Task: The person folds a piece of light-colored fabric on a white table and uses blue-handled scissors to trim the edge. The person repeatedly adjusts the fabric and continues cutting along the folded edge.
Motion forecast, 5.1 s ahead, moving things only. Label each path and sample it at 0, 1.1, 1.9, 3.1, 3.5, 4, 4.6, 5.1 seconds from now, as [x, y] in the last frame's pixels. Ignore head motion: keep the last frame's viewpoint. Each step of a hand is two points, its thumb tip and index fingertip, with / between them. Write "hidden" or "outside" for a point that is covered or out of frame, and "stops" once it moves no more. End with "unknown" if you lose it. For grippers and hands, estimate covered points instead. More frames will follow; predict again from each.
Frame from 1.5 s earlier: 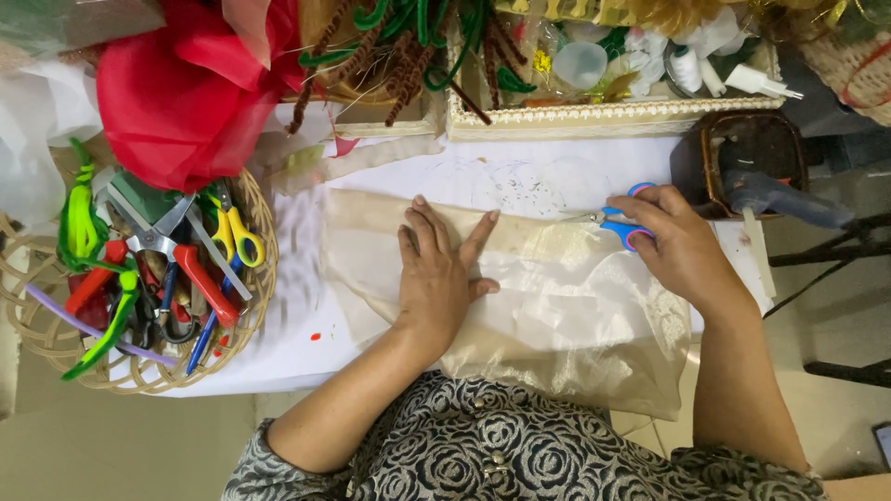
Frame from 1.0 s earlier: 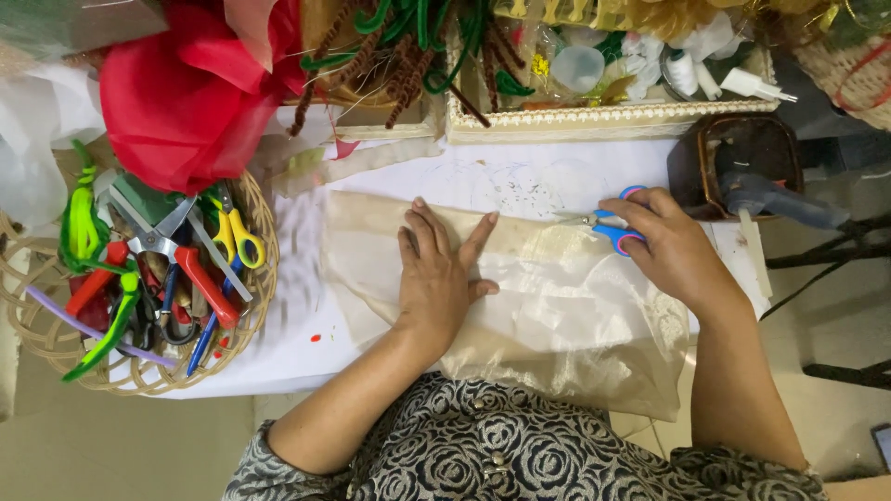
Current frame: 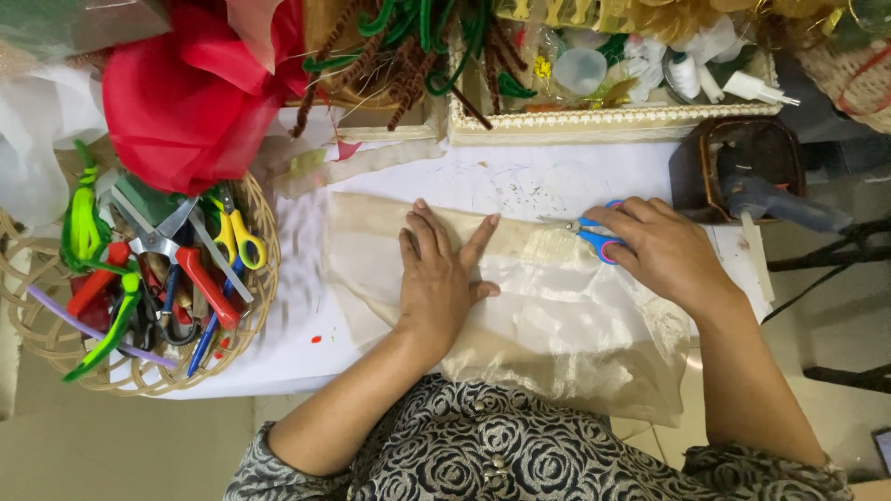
blue-handled scissors: [583, 230] [566, 228] [564, 228] [553, 227] [550, 227] [548, 227] stops
left hand: [497, 293]/[492, 213] [496, 294]/[491, 214] [496, 294]/[491, 214] [495, 294]/[490, 214] [497, 294]/[490, 213] [497, 295]/[489, 212] [493, 304]/[491, 219] [482, 305]/[488, 226]
right hand: [606, 252]/[586, 214] [586, 252]/[570, 214] [587, 252]/[570, 216] [577, 249]/[561, 216] [575, 250]/[560, 219] [573, 246]/[556, 218] [573, 247]/[556, 219] [563, 251]/[548, 216]

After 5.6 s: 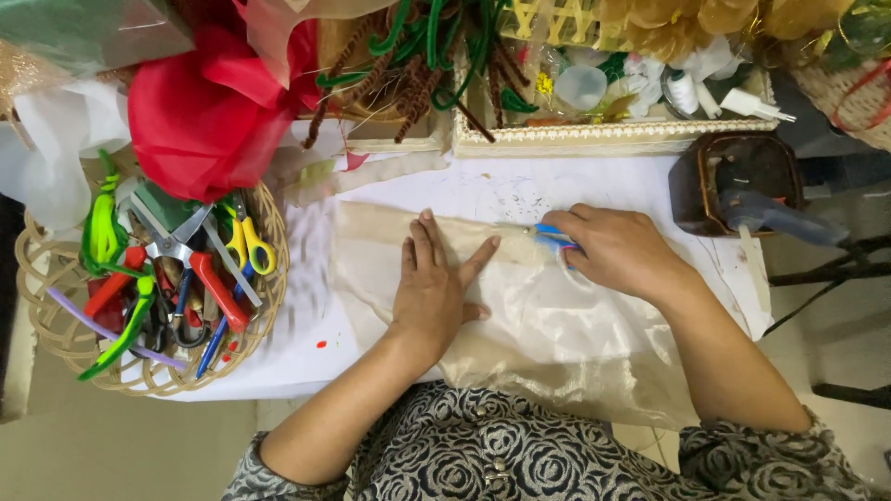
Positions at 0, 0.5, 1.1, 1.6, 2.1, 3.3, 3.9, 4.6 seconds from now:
blue-handled scissors: [543, 234] [535, 232] [524, 231] [517, 229] [504, 228] [506, 228] [496, 227] [494, 226]
left hand: [486, 313]/[496, 233] [485, 315]/[497, 234] [486, 316]/[498, 234] [486, 316]/[498, 234] [486, 317]/[499, 235] [466, 291]/[443, 231] [470, 296]/[444, 230] [470, 298]/[444, 230]
right hand: [569, 256]/[550, 223] [561, 252]/[546, 223] [552, 253]/[535, 223] [544, 244]/[530, 220] [531, 250]/[514, 217] [531, 249]/[510, 218] [520, 252]/[502, 217] [520, 251]/[498, 215]

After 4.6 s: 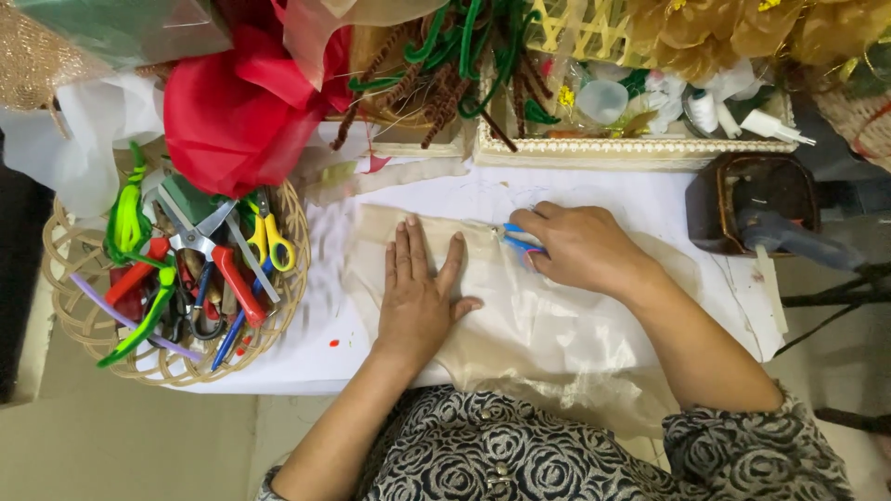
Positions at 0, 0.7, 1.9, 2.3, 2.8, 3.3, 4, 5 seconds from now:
blue-handled scissors: [510, 232] [501, 230] [478, 226] [468, 225] [469, 224] [468, 224] [458, 221] [430, 218]
left hand: [482, 302]/[460, 234] [482, 305]/[460, 235] [484, 305]/[462, 237] [483, 306]/[461, 237] [479, 294]/[436, 229] [460, 292]/[425, 233] stops
right hand: [535, 258]/[514, 221] [523, 253]/[505, 219] [503, 245]/[488, 209] [491, 246]/[473, 208] [497, 241]/[477, 211] [498, 240]/[476, 212] [481, 241]/[462, 206] [453, 242]/[436, 202]

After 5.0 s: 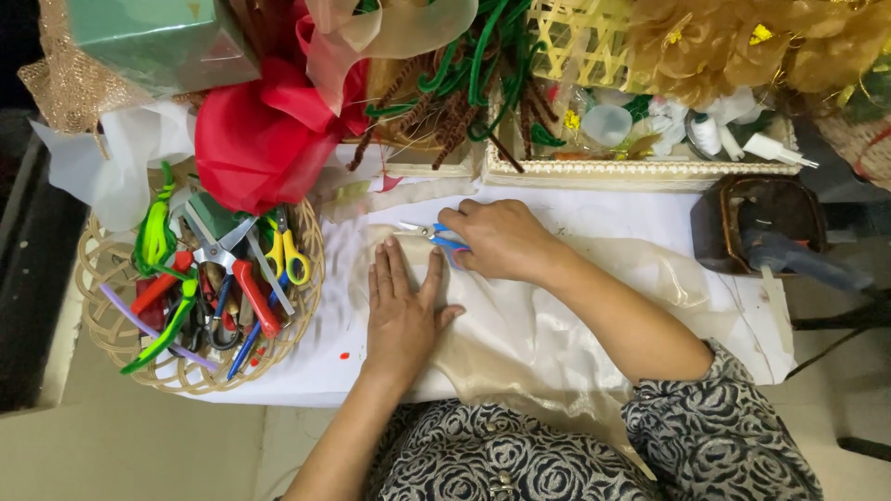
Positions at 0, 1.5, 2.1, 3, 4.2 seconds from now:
blue-handled scissors: [437, 234] [405, 228] [422, 219] [592, 207] [588, 202]
left hand: [464, 311]/[439, 249] [465, 313]/[439, 251] [466, 310]/[438, 249] [420, 287]/[413, 259] [457, 128]/[452, 82]
right hand: [460, 257]/[444, 219] [435, 241]/[411, 212] [454, 233]/[432, 207] [609, 229]/[607, 199] [554, 249]/[557, 247]

